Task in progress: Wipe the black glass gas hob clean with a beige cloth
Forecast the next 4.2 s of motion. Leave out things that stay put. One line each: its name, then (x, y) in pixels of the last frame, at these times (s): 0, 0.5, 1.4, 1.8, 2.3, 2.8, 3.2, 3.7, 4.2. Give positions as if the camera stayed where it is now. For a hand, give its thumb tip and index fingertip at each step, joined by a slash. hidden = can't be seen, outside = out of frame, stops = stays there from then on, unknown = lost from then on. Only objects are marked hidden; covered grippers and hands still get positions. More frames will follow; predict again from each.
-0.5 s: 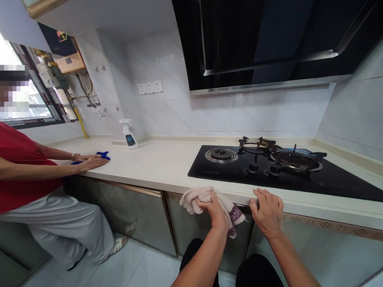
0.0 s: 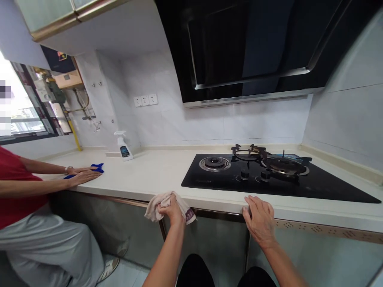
beige cloth with purple band: (169, 207) (217, 218) (224, 222) (228, 224) (169, 208) (159, 200) (163, 199) (228, 206) (221, 211)
left hand: (171, 195)/(158, 203) (214, 201)/(203, 208) unknown
right hand: (246, 207)/(244, 198) (245, 206)/(243, 196) (246, 205)/(243, 196) (247, 207)/(244, 197) (246, 207)/(243, 197) (247, 207)/(243, 196) (245, 205)/(244, 198) (247, 207)/(244, 199) (223, 203)/(223, 189)

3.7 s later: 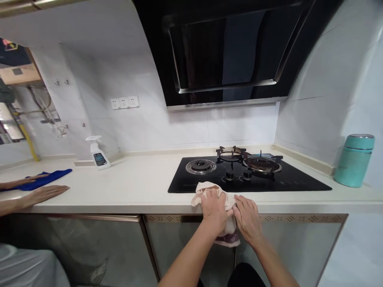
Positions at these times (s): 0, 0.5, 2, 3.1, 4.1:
beige cloth with purple band: (217, 209) (210, 214) (247, 203) (252, 205) (195, 207)
left hand: (231, 210)/(225, 199) (213, 199)/(216, 187) (178, 184)/(176, 182) stops
right hand: (234, 207)/(231, 199) (211, 207)/(211, 192) (242, 211)/(244, 191) (259, 210)/(253, 199) (198, 208)/(192, 202)

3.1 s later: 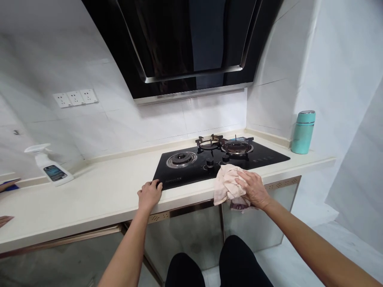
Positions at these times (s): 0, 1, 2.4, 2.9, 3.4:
beige cloth with purple band: (232, 187) (181, 202) (194, 222) (271, 194) (208, 221)
right hand: (239, 190)/(232, 181) (184, 202)/(177, 198) (202, 222)/(200, 210) (261, 194)/(269, 189) (210, 224)/(216, 215)

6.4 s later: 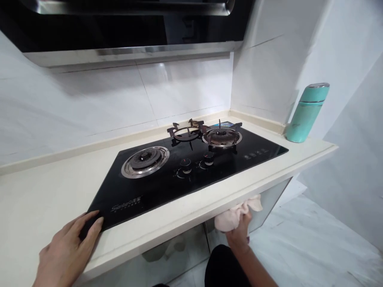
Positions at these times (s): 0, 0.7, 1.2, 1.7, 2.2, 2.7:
beige cloth with purple band: hidden hidden (213, 239) (147, 277) (203, 240) outside
left hand: (94, 215)/(97, 214) (92, 221)/(93, 217) (99, 217)/(101, 213) (100, 222)/(103, 213) (102, 223)/(104, 214) (103, 224)/(104, 214)

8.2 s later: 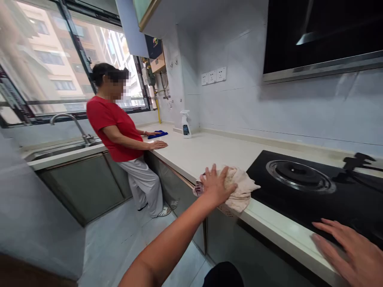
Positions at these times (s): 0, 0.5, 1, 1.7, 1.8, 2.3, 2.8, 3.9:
beige cloth with purple band: (230, 189) (239, 179) (312, 214) (213, 173) (202, 167) (234, 193) (275, 214) (321, 246)
left hand: (236, 186)/(226, 169) (261, 179)/(253, 168) (362, 234)/(347, 212) (227, 172)/(221, 164) (214, 165)/(208, 159) (246, 191)/(240, 184) (286, 221)/(280, 205) (375, 278)/(352, 238)

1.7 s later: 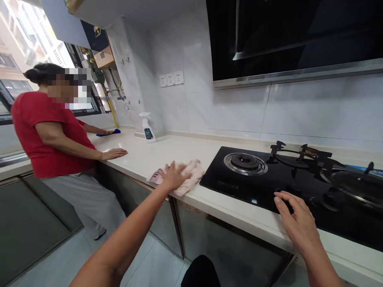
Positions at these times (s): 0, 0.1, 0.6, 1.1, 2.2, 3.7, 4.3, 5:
beige cloth with purple band: (180, 177) (168, 173) (199, 193) (231, 203) (261, 218) outside (235, 199) outside
left hand: (192, 174)/(186, 166) (180, 169)/(173, 164) (208, 188)/(204, 182) (239, 206)/(234, 193) (288, 229)/(277, 206) (213, 180)/(209, 172) (208, 179)/(208, 171) (208, 176)/(207, 169)
right hand: (277, 199)/(274, 196) (277, 199)/(273, 196) (275, 200)/(271, 196) (274, 200)/(272, 196) (277, 198)/(272, 198) (372, 228)/(370, 221) (216, 193)/(218, 188) (362, 226)/(364, 219)

